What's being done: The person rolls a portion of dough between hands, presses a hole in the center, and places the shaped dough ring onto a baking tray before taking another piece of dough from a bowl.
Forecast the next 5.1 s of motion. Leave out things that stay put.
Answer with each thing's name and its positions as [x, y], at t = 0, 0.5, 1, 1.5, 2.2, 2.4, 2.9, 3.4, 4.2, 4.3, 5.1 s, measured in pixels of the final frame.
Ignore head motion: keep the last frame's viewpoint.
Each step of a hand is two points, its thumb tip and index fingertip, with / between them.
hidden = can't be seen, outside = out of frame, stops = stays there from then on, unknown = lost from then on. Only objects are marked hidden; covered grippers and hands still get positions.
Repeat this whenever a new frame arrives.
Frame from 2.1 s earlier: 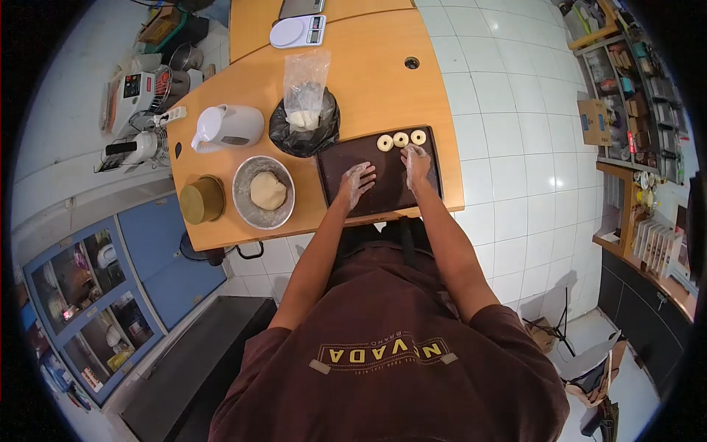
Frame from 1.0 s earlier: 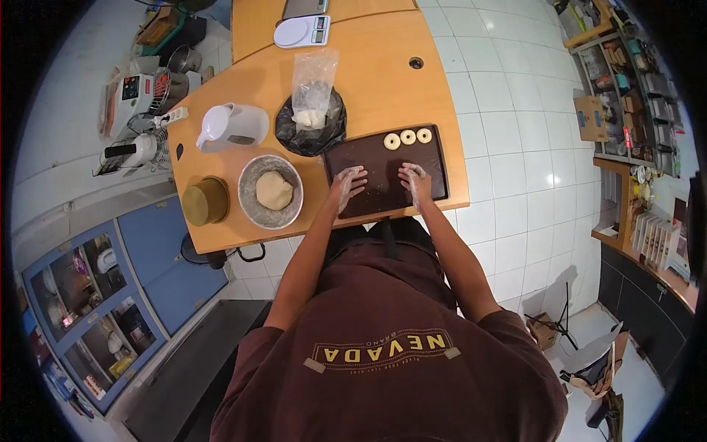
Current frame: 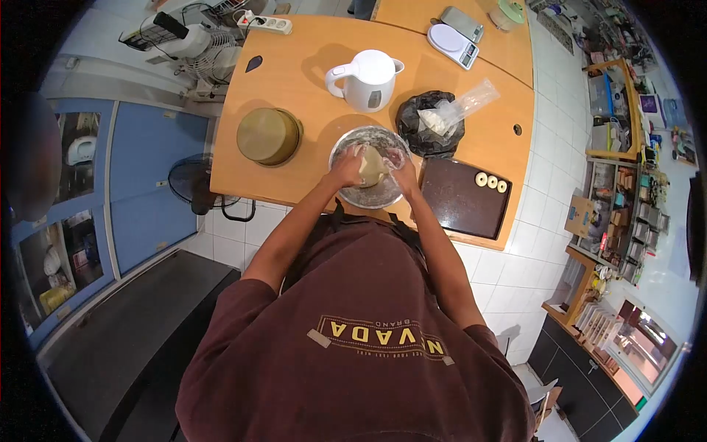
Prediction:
small piece of dough: hidden hidden hidden hidden hidden hidden [400, 196] [400, 173] [398, 188] [401, 191] [416, 177]
left hand: [366, 180]/[364, 145] [359, 181]/[363, 147] [356, 178]/[361, 149] [358, 175]/[364, 153] [359, 167]/[364, 151] [360, 167]/[364, 152] [361, 168]/[366, 154] [362, 171]/[368, 154] [363, 172]/[367, 153] [363, 173]/[368, 154] [371, 179]/[369, 154]
right hand: [382, 161]/[388, 149] [368, 168]/[380, 151] [366, 171]/[376, 153] [368, 176]/[373, 157] [381, 197]/[376, 177] [384, 200]/[381, 180] [394, 197]/[400, 184] [387, 182]/[401, 168] [390, 190]/[400, 180] [393, 191]/[400, 185] [429, 181]/[424, 176]

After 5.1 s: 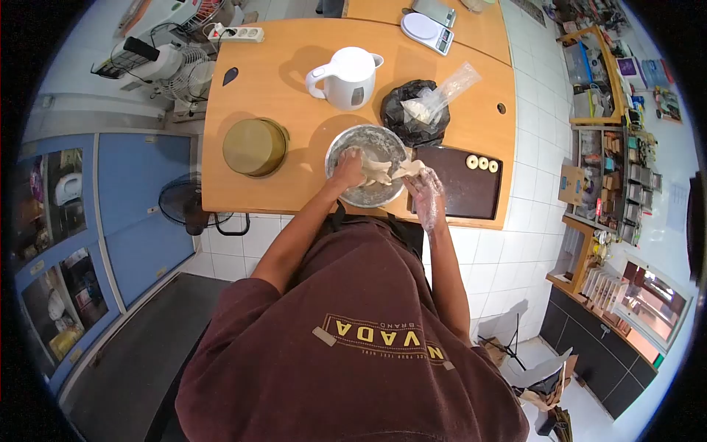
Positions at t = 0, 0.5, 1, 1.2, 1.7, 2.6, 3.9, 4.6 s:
large lump of dough: [370, 171] [418, 197] stops
small piece of dough: [410, 169] [373, 155] [370, 159] [384, 160] [406, 152] [439, 158] [439, 190] [423, 160]
left hand: [363, 176]/[358, 151] [363, 113]/[394, 118] [367, 123]/[389, 118] [361, 118]/[403, 115] [354, 104]/[404, 82] [357, 117]/[423, 61] [453, 176]/[439, 78] [384, 140]/[419, 62]
right hand: [423, 171]/[418, 167] [372, 176]/[382, 151] [400, 164]/[408, 154] [424, 150]/[447, 121] [414, 145]/[428, 102] [468, 139]/[470, 65] [492, 177]/[476, 95] [458, 177]/[458, 91]

